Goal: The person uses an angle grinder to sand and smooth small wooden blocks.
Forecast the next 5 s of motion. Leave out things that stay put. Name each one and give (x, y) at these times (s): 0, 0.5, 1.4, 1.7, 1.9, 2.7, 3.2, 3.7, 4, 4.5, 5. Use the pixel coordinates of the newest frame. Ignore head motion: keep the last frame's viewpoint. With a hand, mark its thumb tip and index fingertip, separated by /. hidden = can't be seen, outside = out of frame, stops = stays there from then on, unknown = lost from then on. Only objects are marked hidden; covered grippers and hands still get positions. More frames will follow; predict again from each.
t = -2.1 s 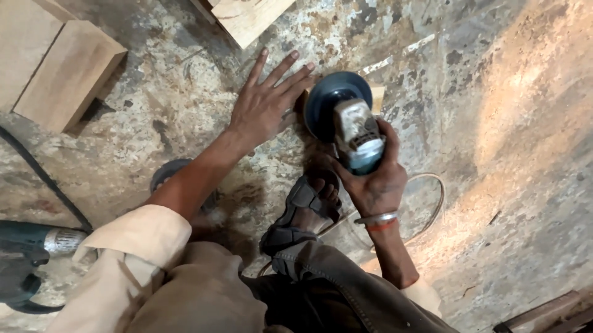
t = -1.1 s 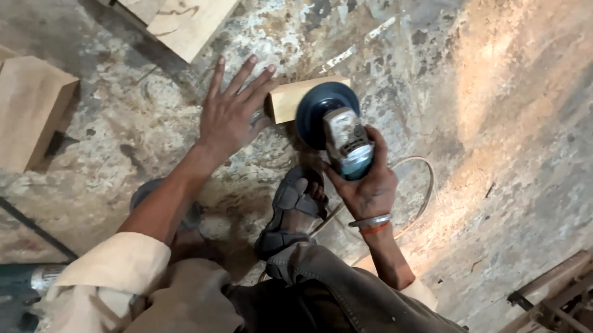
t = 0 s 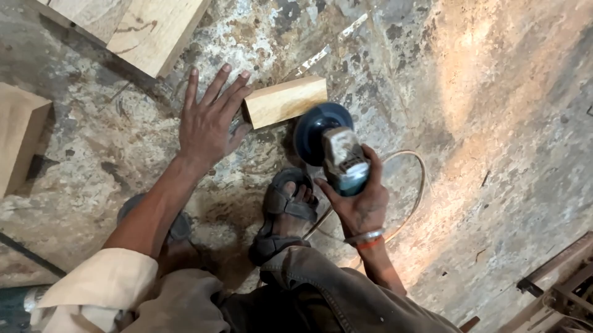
angle grinder: (342, 154) (340, 127) (397, 162) (386, 161) (379, 161) (310, 147) (282, 138) (335, 146) (306, 146) (339, 156) (351, 146)
small wooden block: (286, 102) (280, 102) (286, 107) (283, 114) (284, 112) (281, 111) (286, 113) (288, 112) (290, 112) (289, 112) (285, 110)
left hand: (247, 128)/(248, 89) (245, 129)/(245, 88) (241, 138)/(245, 94) (251, 143)/(245, 102) (250, 140)/(244, 100) (248, 139)/(247, 98) (248, 138)/(247, 96) (251, 139)/(250, 99) (252, 136)/(256, 102) (251, 136)/(254, 101) (249, 133)/(252, 99)
right hand: (318, 182)/(367, 146) (313, 156)/(363, 117) (366, 178)/(413, 158) (371, 178)/(394, 160) (367, 179)/(377, 160) (291, 177)/(332, 134) (272, 174)/(308, 124) (308, 173)/(354, 138) (293, 175)/(336, 135) (316, 178)/(362, 148) (324, 170)/(371, 143)

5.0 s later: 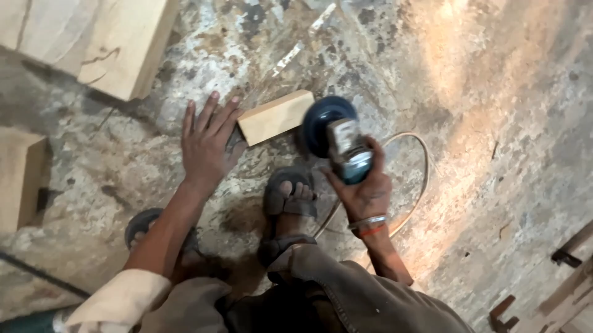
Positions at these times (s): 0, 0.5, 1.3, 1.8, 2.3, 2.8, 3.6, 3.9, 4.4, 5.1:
angle grinder: (346, 144) (284, 144) (273, 147) (330, 146) (368, 151) (277, 154) (277, 148) (241, 142) (303, 136) (305, 153)
small wooden block: (276, 117) (270, 119) (272, 120) (270, 120) (247, 119) (247, 114) (242, 116) (248, 113) stops
left hand: (244, 145)/(240, 112) (237, 148)/(231, 110) (236, 152)/(232, 112) (238, 152)/(230, 113) (211, 146)/(196, 103) (221, 147)/(207, 109) stops
right hand: (322, 172)/(366, 138) (273, 178)/(308, 129) (261, 182)/(292, 133) (307, 176)/(348, 138) (341, 175)/(391, 145) (266, 186)/(296, 138) (264, 179)/(294, 133) (239, 175)/(258, 123) (284, 168)/(321, 124) (289, 182)/(326, 139)

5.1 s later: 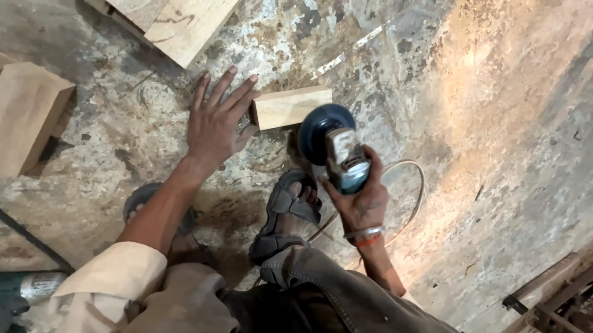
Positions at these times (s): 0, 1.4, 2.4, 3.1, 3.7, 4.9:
angle grinder: (345, 154) (358, 146) (357, 157) (304, 138) (372, 169) hidden
small wooden block: (292, 107) (289, 107) (284, 115) (292, 114) (229, 131) outside
left hand: (253, 133)/(256, 95) (252, 132)/(251, 94) (255, 136)/(252, 99) (251, 133)/(258, 98) (217, 152)/(201, 116) (19, 144)/outside
right hand: (322, 178)/(368, 145) (330, 172)/(377, 142) (332, 181)/(377, 153) (288, 171)/(328, 128) (350, 183)/(395, 163) unknown

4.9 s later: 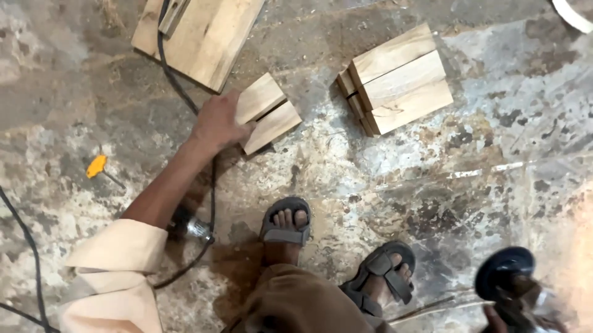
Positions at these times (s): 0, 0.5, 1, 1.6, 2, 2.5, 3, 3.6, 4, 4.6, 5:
angle grinder: hidden outside (554, 315) (543, 307) (520, 289) (457, 237) (487, 243) (451, 228) (466, 247) (495, 247) (451, 246)
small wooden block: (257, 99) (353, 109) stops
small wooden block: (412, 106) (412, 106) (444, 101) (455, 196) (455, 201) (456, 198) (457, 199) (455, 200) (450, 198) (457, 201) (462, 202)
left hand: (254, 126)/(241, 99) (349, 127)/(331, 73) (386, 129)/(425, 112) (404, 201)/(427, 181) (398, 199)/(423, 176) (395, 200)/(417, 175) (399, 201)/(422, 178) (394, 197)/(415, 177) (395, 202)/(415, 178) (397, 202)/(420, 178) (402, 202)/(422, 179)

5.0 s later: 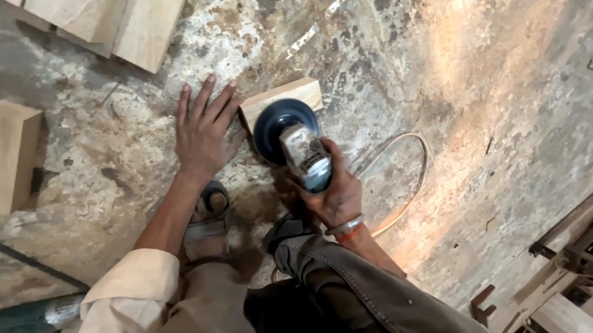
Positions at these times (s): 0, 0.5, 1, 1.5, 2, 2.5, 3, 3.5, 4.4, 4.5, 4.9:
angle grinder: (304, 153) (391, 155) (360, 155) (298, 149) (305, 132) (321, 146) (377, 153) (314, 159) (291, 148) (294, 142) (308, 160)
small wooden block: (280, 104) (280, 105) (285, 108) (274, 107) (277, 110) (277, 108) (276, 128) (285, 124) stops
left hand: (244, 136)/(241, 100) (243, 135)/(238, 98) (243, 137)/(239, 100) (241, 140)/(237, 104) (239, 139)/(235, 103) (241, 138)/(235, 101) (242, 160)/(232, 113) (250, 150)/(246, 111) stops
right hand: (295, 179)/(334, 138) (367, 169)/(397, 149) (340, 179)/(376, 150) (287, 181)/(325, 136) (288, 161)/(332, 117) (300, 176)/(339, 132) (347, 175)/(396, 148) (294, 187)/(337, 145) (280, 180)/(316, 133) (280, 177)/(316, 129) (290, 186)/(333, 144)

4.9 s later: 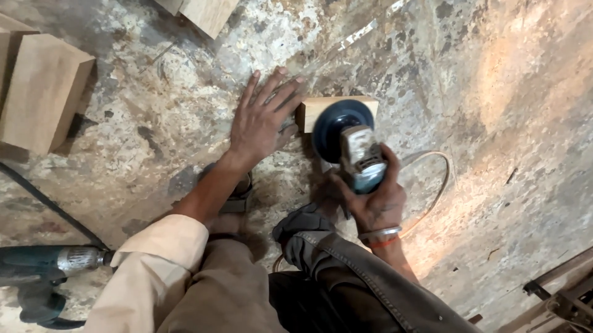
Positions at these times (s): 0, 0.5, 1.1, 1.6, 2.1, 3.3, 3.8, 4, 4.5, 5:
angle grinder: (359, 154) (384, 155) (389, 147) (350, 162) (428, 179) (361, 151) (340, 131) (365, 137) (348, 134) (366, 157)
small wooden block: (337, 112) (335, 114) (334, 114) (335, 112) (333, 95) (320, 107) (319, 109) (317, 108) (326, 106) (324, 106)
left hand: (294, 131)/(303, 93) (291, 132)/(302, 98) (295, 128)/(304, 97) (298, 124)/(303, 97) (280, 116)/(295, 88) (277, 131)/(287, 87) (276, 129)/(286, 84) (276, 130)/(286, 86) (281, 126)/(294, 87) (282, 126)/(294, 89)
right hand: (336, 175)/(389, 143) (350, 176)/(403, 149) (358, 172)/(410, 145) (333, 187)/(379, 158) (390, 189)/(444, 178) (332, 173)/(381, 140) (319, 163)/(362, 121) (334, 163)/(384, 129) (327, 162)/(377, 125) (343, 173)/(396, 145)

